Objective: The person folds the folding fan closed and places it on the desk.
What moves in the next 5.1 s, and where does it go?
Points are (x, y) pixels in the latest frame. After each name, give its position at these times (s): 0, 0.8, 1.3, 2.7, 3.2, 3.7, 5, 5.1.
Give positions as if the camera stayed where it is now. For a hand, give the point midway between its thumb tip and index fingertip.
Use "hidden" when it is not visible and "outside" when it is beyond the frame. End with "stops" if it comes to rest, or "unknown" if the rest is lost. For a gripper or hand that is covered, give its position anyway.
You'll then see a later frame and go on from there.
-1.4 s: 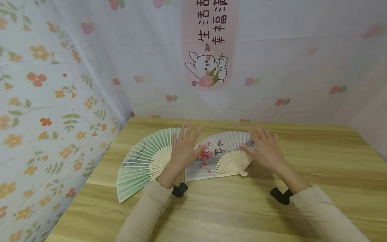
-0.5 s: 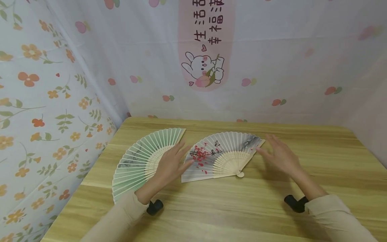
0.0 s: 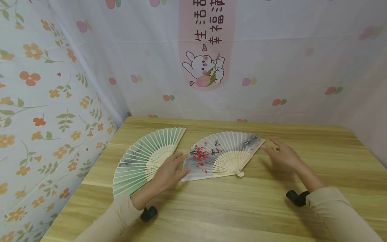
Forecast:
left hand: (191, 163) (189, 170) (186, 175) stops

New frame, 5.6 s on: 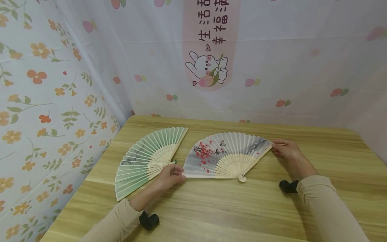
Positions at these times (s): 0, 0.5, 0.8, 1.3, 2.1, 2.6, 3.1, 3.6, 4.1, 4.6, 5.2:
white and grey folding fan with red blossoms: (228, 154) (228, 153) (228, 153) (228, 150) (226, 144) (226, 138) (225, 134) (226, 128) stops
left hand: (186, 175) (186, 171) (184, 169) (181, 162) (175, 152) (172, 145) (171, 139) (170, 132) stops
right hand: (275, 143) (278, 143) (277, 144) (281, 148) (283, 147) (285, 145) (287, 143) (289, 140) (291, 140) (289, 138) (288, 136)

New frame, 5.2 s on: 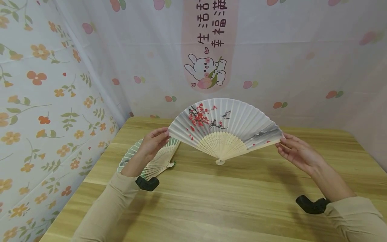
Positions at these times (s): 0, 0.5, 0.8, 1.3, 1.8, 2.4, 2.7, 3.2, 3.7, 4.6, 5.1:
white and grey folding fan with red blossoms: (224, 129) (222, 132) (223, 133) (223, 135) (222, 138) (223, 141) (222, 142) (223, 144) (223, 146) (223, 148) (222, 151)
left hand: (170, 131) (171, 132) (172, 132) (173, 131) (176, 131) (179, 130) (180, 129) (184, 129) (188, 129) (190, 130) (195, 133)
right hand: (285, 137) (283, 136) (283, 136) (281, 135) (276, 134) (273, 134) (271, 134) (268, 133) (264, 132) (262, 133) (259, 134)

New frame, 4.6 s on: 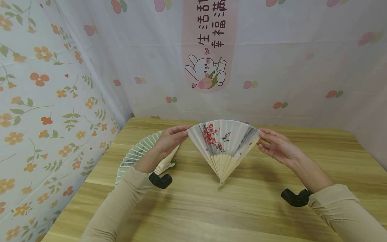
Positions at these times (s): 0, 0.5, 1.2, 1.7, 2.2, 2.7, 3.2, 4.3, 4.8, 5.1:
white and grey folding fan with red blossoms: (223, 149) (222, 151) (222, 151) (223, 150) (224, 152) (223, 154) (221, 156) stops
left hand: (190, 130) (195, 133) (196, 132) (202, 131) (206, 131) (208, 132) (210, 132) (212, 131) (215, 133) (215, 134)
right hand: (262, 133) (259, 134) (256, 135) (256, 135) (253, 134) (251, 134) (245, 135) (238, 136) stops

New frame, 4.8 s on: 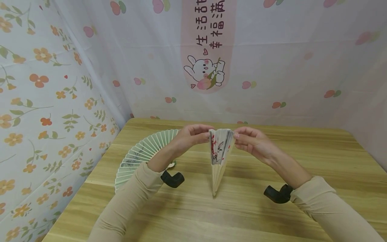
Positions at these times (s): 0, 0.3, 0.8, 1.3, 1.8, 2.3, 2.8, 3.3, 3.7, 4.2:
white and grey folding fan with red blossoms: (218, 157) (219, 157) (218, 156) (219, 156) (220, 157) (220, 159) (221, 161) (221, 163) stops
left hand: (214, 133) (214, 134) (215, 134) (216, 134) (218, 134) (219, 135) stops
right hand: (237, 135) (236, 135) (234, 133) (233, 135) (231, 136) (231, 136) (229, 137) stops

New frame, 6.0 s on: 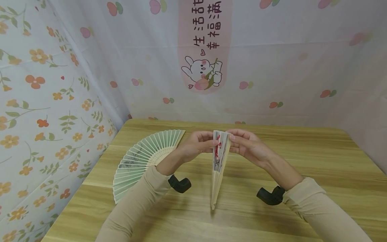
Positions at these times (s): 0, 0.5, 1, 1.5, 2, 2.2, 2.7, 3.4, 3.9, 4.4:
white and grey folding fan with red blossoms: (218, 165) (221, 166) (222, 165) (228, 164) (236, 161) (237, 163) (240, 166) stops
left hand: (221, 141) (224, 142) (226, 142) (232, 140) (238, 137) (238, 138) (240, 143) (240, 148) stops
right hand: (229, 136) (229, 136) (231, 135) (236, 134) (243, 132) (242, 134) (244, 137) (245, 142) stops

